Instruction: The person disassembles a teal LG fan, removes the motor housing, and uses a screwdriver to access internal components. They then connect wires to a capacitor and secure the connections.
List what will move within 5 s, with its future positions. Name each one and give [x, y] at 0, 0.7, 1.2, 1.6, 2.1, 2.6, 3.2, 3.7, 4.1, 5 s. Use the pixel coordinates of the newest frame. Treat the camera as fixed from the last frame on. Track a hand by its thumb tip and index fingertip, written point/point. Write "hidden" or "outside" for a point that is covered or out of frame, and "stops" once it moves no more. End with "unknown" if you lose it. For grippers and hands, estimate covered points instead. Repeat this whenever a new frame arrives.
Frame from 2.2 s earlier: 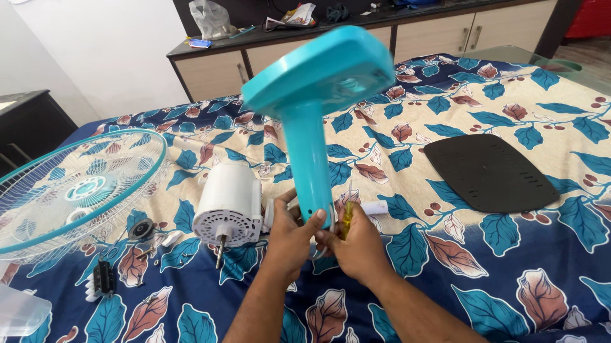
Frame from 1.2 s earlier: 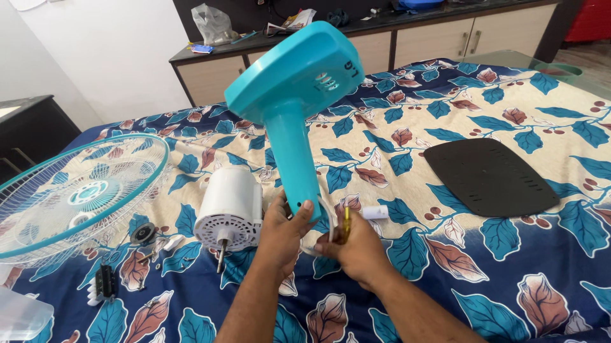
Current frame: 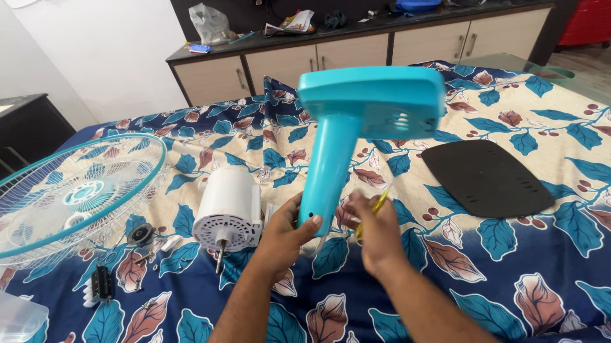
teal fan base with stand: [348, 129] [424, 157] [438, 169] [432, 173] [430, 171] [407, 177] [387, 174] [392, 177] [392, 177] [371, 163]
white fan motor housing: [229, 211] [229, 211] [229, 211] [229, 211] [229, 211] [229, 211] [229, 211] [229, 211] [226, 204] [215, 205]
yellow screwdriver: [376, 207] [413, 190] [418, 197] [412, 196] [410, 195] [395, 200] [349, 223] hidden hidden [468, 225]
white sleeved motor wires: [320, 243] [329, 251] [321, 229] [316, 213] [310, 214] hidden hidden hidden hidden hidden
left hand: [321, 218]/[313, 195] [318, 268]/[316, 253] [331, 221]/[329, 222] [340, 228]/[315, 195] [297, 218]/[305, 213] [310, 218]/[297, 210] [292, 214]/[284, 210] [271, 232]/[266, 227] [227, 232]/[204, 233] [230, 223]/[187, 199]
right hand: [357, 191]/[357, 196] [381, 179]/[390, 173] [385, 179]/[399, 180] [378, 184]/[395, 177] [380, 182]/[400, 185] [363, 188]/[372, 184] [327, 220]/[331, 223] [488, 178]/[491, 169] [466, 210]/[469, 200] [394, 193]/[403, 181]

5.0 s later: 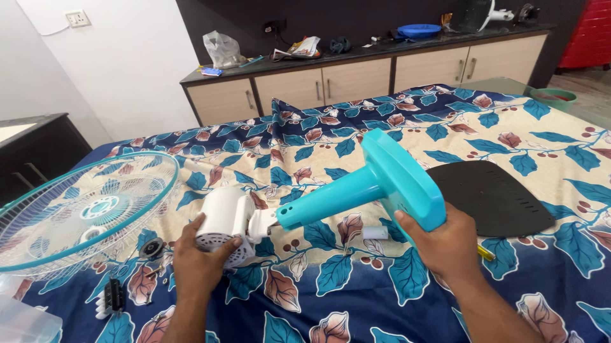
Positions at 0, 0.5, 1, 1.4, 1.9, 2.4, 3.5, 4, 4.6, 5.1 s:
teal fan base with stand: [377, 186] [375, 185] [358, 185] [360, 192] [364, 199] [366, 179] [333, 148] [333, 154] [328, 172] [326, 169]
white fan motor housing: [227, 224] [226, 224] [225, 223] [228, 225] [225, 226] [227, 210] [253, 146] stops
white sleeved motor wires: hidden hidden hidden hidden hidden hidden [366, 161] [366, 161] [358, 168] [346, 191]
left hand: [241, 242]/[200, 218] [241, 242]/[199, 219] [239, 241]/[198, 218] [244, 240]/[199, 221] [238, 252]/[225, 245] [235, 225]/[215, 222] [249, 158]/[242, 151] [283, 182]/[281, 168] [321, 226]/[312, 213] [313, 219]/[300, 199]
right hand: [399, 215]/[408, 204] [391, 212]/[400, 203] [374, 216]/[385, 206] [374, 228]/[386, 216] [379, 239]/[392, 228] [375, 215]/[388, 209] [307, 188]/[323, 167] [305, 192]/[316, 174] [372, 189]/[377, 173] [352, 205]/[358, 210]

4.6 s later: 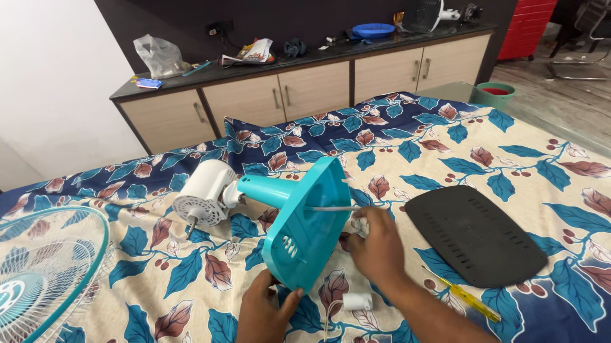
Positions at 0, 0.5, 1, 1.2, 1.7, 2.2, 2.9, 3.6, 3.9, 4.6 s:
white sleeved motor wires: [334, 209] [323, 238] [321, 247] [320, 251] [323, 250] [326, 239] [331, 229] [328, 236] [331, 242] [330, 243]
left hand: [299, 291]/[286, 273] [288, 285]/[270, 259] [323, 306]/[309, 280] [328, 286]/[319, 267] [329, 285]/[335, 282] [329, 245]/[342, 250] [333, 233]/[342, 233] [331, 244]/[346, 251] [337, 283]/[342, 276] [339, 290]/[340, 297]
right hand: [354, 236]/[358, 217] [333, 259]/[340, 261] [338, 268]/[333, 288] [339, 271]/[331, 291] [338, 276]/[334, 291] [345, 263]/[349, 281] [346, 249]/[341, 266] [347, 257]/[340, 273] [345, 278]/[343, 293] [347, 285]/[342, 285]

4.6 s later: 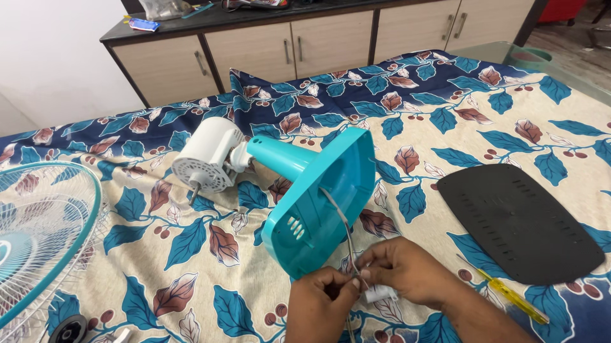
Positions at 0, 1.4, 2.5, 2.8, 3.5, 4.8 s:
left hand: [355, 282]/[354, 289] [349, 271]/[346, 273] [354, 283]/[353, 291] [354, 286]/[353, 292] [354, 289]/[350, 291] [367, 294]/[354, 297]
right hand: [363, 276]/[356, 275] [355, 270]/[351, 276] [364, 276]/[362, 270] [373, 263]/[371, 256] [367, 263]/[365, 256] [361, 267]/[367, 261]

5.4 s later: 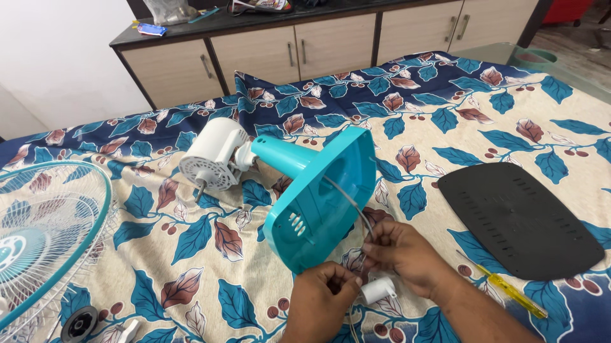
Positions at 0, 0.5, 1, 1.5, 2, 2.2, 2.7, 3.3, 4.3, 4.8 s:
white sleeved motor wires: [356, 207] [347, 221] [348, 222] [346, 219] [344, 221] [344, 222] [344, 221] [341, 223] [349, 219] [350, 222]
left hand: [357, 283]/[352, 287] [346, 267]/[354, 270] [351, 270]/[352, 276] [348, 267]/[354, 272] [357, 280]/[354, 283] [353, 285]/[350, 288] [351, 268]/[350, 274] [346, 278]/[344, 280] [346, 270]/[353, 282] [354, 284]/[349, 291]
right hand: [366, 249]/[368, 245] [358, 267]/[352, 258] [361, 261]/[357, 257] [361, 253]/[359, 257] [355, 260]/[353, 265] [354, 259]/[354, 266] [354, 265]/[356, 268] [356, 259]/[358, 266] [360, 252]/[359, 250] [373, 248]/[378, 257]

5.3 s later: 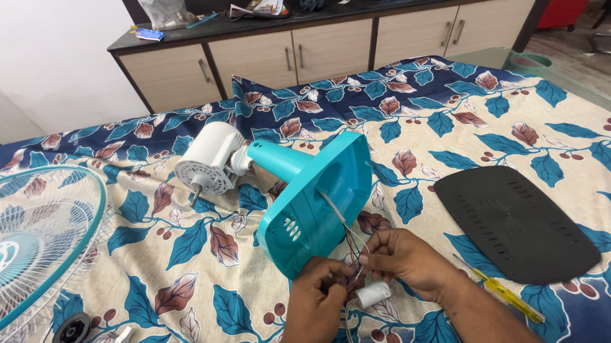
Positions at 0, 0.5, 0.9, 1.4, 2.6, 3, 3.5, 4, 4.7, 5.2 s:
left hand: [340, 286]/[346, 278] [350, 283]/[347, 285] [351, 291]/[348, 290] [353, 295]/[347, 296] [345, 271]/[348, 275] [343, 276]/[344, 281] [350, 285]/[350, 287] [347, 284]/[345, 290] [334, 271]/[340, 277] [347, 282]/[341, 282]
right hand: [364, 260]/[367, 260] [361, 258]/[366, 258] [363, 259]/[362, 252] [367, 261]/[360, 244] [352, 265]/[350, 250] [365, 258]/[357, 243] [352, 272]/[349, 248] [354, 274]/[349, 250] [385, 247]/[373, 223] [385, 238]/[375, 225]

